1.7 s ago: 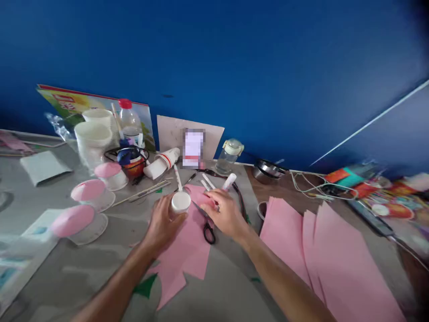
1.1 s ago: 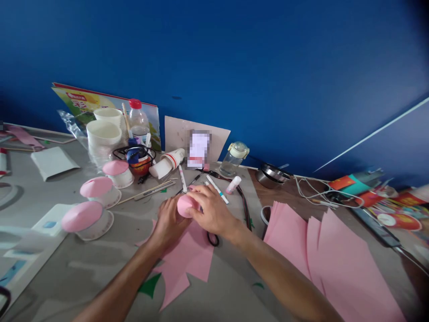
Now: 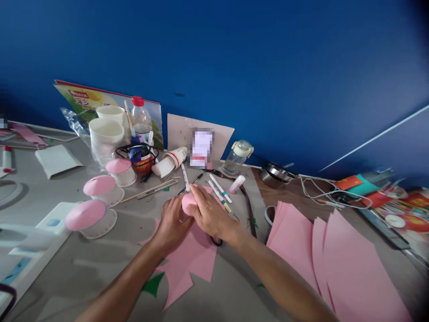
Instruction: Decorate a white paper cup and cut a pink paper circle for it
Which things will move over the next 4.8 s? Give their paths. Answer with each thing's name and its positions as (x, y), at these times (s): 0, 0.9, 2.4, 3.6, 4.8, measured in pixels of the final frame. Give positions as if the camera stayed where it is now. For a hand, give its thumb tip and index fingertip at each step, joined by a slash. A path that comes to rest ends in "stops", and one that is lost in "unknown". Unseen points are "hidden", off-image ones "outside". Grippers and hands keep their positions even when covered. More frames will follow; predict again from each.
white paper cup being decorated: hidden (187, 213) (177, 219) (164, 210) (141, 214)
pink paper cone cap: (188, 202) (190, 202) (188, 202) (183, 198) (139, 205)
left hand: (192, 212)/(192, 202) (192, 213)/(191, 200) (187, 213)/(190, 201) (187, 207)/(182, 198) (146, 215)/(133, 199)
right hand: (189, 205)/(189, 186) (191, 201)/(187, 187) (185, 208)/(184, 190) (229, 198)/(221, 193) (226, 201)/(216, 196)

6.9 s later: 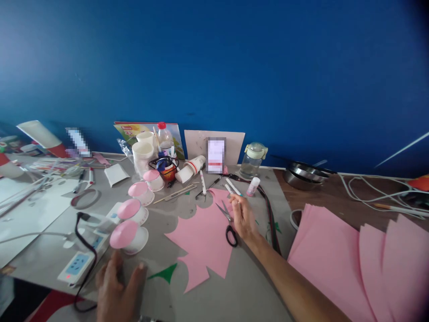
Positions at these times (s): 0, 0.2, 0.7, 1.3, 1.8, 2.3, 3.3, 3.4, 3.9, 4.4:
pink paper sheet with scalloped edge: (204, 235) (204, 235) (210, 233) (210, 231) (214, 229) (216, 230) (217, 232) (218, 233) stops
black-handled scissors: (229, 226) (229, 226) (229, 226) (229, 221) (232, 220) (234, 216) (234, 210) (234, 210) (233, 210) (229, 210)
left hand: (139, 261)/(120, 249) (160, 257)/(161, 249) (200, 214)/(198, 210) (197, 212)/(201, 206) (200, 213)/(206, 207) (205, 215)/(209, 209) (207, 216)/(211, 211) (207, 216)/(211, 211) (207, 216)/(211, 211) (214, 221)/(219, 216)
right hand: (236, 201)/(229, 197) (230, 203)/(225, 200) (226, 209)/(224, 207) (225, 221)/(230, 216) (238, 227)/(234, 221) (239, 222)/(238, 221) (238, 216)/(237, 216) (238, 216)/(238, 216) (238, 217)/(238, 216) (231, 215)/(233, 211)

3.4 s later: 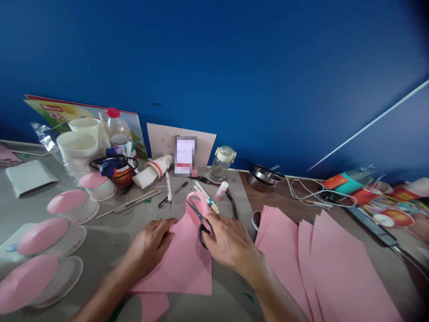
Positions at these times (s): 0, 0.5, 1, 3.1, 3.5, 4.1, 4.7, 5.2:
pink paper sheet with scalloped edge: (182, 258) (182, 257) (186, 261) (186, 233) (175, 223) (167, 215) (185, 225) (168, 218)
black-handled scissors: (202, 222) (200, 221) (196, 221) hidden hidden (209, 241) stops
small pink paper scrap: hidden hidden hidden hidden hidden (201, 216) (235, 184) (235, 184)
left hand: (171, 231)/(176, 224) (171, 231)/(176, 224) (179, 237)/(185, 230) (171, 221)/(167, 212) (158, 214)/(153, 205) (153, 213)/(148, 200) (169, 217)/(162, 209) (148, 209)/(142, 200)

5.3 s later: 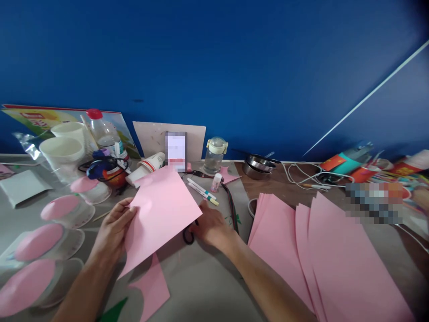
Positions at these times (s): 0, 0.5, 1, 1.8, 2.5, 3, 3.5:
pink paper sheet with scalloped edge: (161, 214) (163, 216) (165, 216) (173, 224) stops
larger pink paper scrap: (153, 287) (150, 292) (174, 315) hidden hidden (241, 303) hidden
small pink paper scrap: (228, 175) (228, 175) (228, 175) (227, 176) (217, 216) (199, 283) hidden
left hand: (141, 208)/(134, 200) (143, 210)/(137, 200) (146, 209)/(139, 199) (158, 214)/(151, 203) (157, 212)/(151, 204) stops
right hand: (193, 226)/(193, 213) (159, 303)/(147, 270) outside (233, 186)/(227, 182) unknown

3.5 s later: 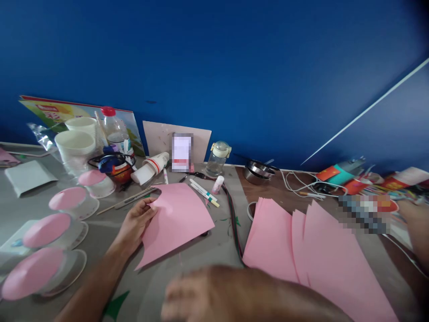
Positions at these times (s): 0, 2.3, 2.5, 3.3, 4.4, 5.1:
pink paper sheet with scalloped edge: (176, 220) hidden (178, 188) (190, 214) (183, 223) (182, 229)

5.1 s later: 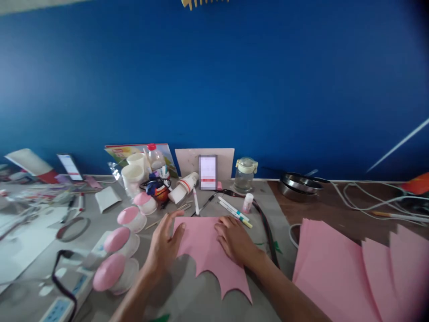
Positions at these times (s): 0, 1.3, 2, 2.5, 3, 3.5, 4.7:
plain white paper cup: (133, 174) hidden (213, 222) (195, 211) (195, 213) (196, 213) (201, 217)
right hand: (218, 236)/(214, 232) (220, 226)/(214, 223) (220, 222)/(220, 203) (230, 233)/(232, 218) unknown

